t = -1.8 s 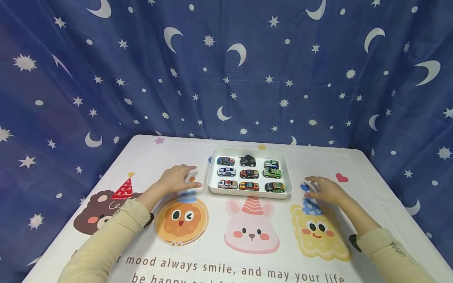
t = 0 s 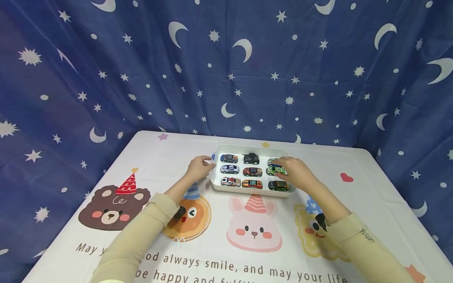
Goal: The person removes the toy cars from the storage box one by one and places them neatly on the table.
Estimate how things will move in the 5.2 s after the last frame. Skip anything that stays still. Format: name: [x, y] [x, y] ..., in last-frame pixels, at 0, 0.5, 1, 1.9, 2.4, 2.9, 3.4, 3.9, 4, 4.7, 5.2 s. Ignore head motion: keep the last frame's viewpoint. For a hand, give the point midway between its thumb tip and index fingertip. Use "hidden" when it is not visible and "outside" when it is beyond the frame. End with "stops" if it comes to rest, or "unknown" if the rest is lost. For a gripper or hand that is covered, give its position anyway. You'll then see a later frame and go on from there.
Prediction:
right hand: [272, 169] [256, 167] [245, 160] [229, 155] [226, 156] [227, 160] [226, 157] [228, 156] [228, 156] [228, 156] [236, 159]

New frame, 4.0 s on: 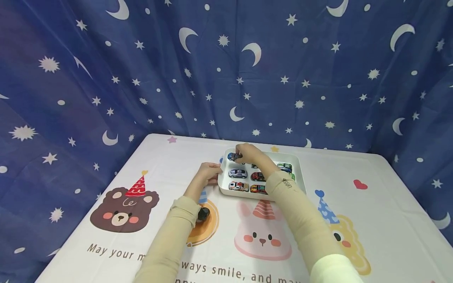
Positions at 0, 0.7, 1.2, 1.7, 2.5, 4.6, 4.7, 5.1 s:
dark blue and orange toy car: [235, 157] [237, 158] [245, 161] [257, 162] [289, 162] hidden hidden [311, 171]
right hand: [236, 159] [236, 160] [244, 163] [256, 163] [286, 163] unknown

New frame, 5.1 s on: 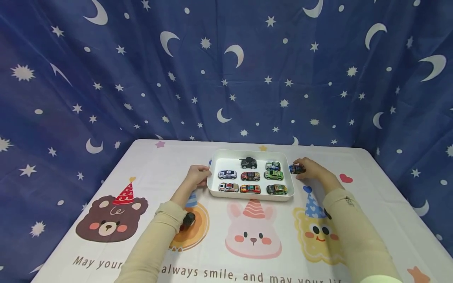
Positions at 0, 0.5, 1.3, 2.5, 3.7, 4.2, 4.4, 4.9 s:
right hand: [294, 170] [291, 166] [276, 162] [240, 162] [226, 174] stops

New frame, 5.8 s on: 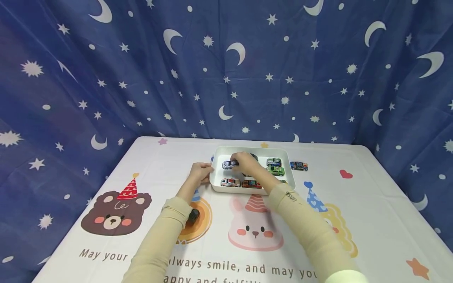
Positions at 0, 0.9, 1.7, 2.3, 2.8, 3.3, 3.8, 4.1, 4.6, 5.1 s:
white and blue toy car: [231, 164] [243, 160] [269, 168] [285, 170] [298, 172] [303, 175] stops
right hand: [230, 166] [242, 160] [267, 169] [284, 172] [297, 174] [301, 176] stops

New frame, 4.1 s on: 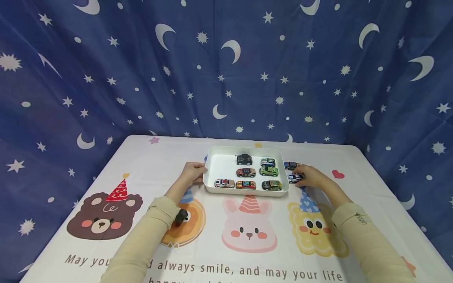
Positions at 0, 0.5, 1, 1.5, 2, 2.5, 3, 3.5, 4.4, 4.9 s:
right hand: [293, 179] [293, 179] [293, 179] [295, 174] [286, 167] [269, 163] [248, 166] [233, 171] [222, 180] [223, 185]

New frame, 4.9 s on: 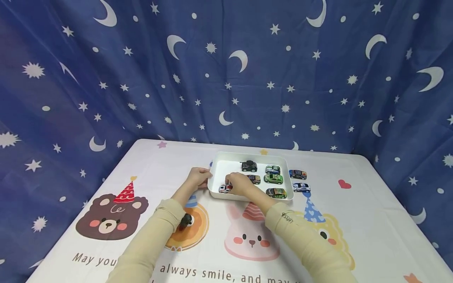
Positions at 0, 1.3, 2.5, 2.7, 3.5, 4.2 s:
white and red toy car: [227, 189] [224, 186] [234, 185] [239, 186] [263, 194] [292, 197]
right hand: [227, 190] [223, 188] [230, 186] [236, 187] [258, 195] [287, 199]

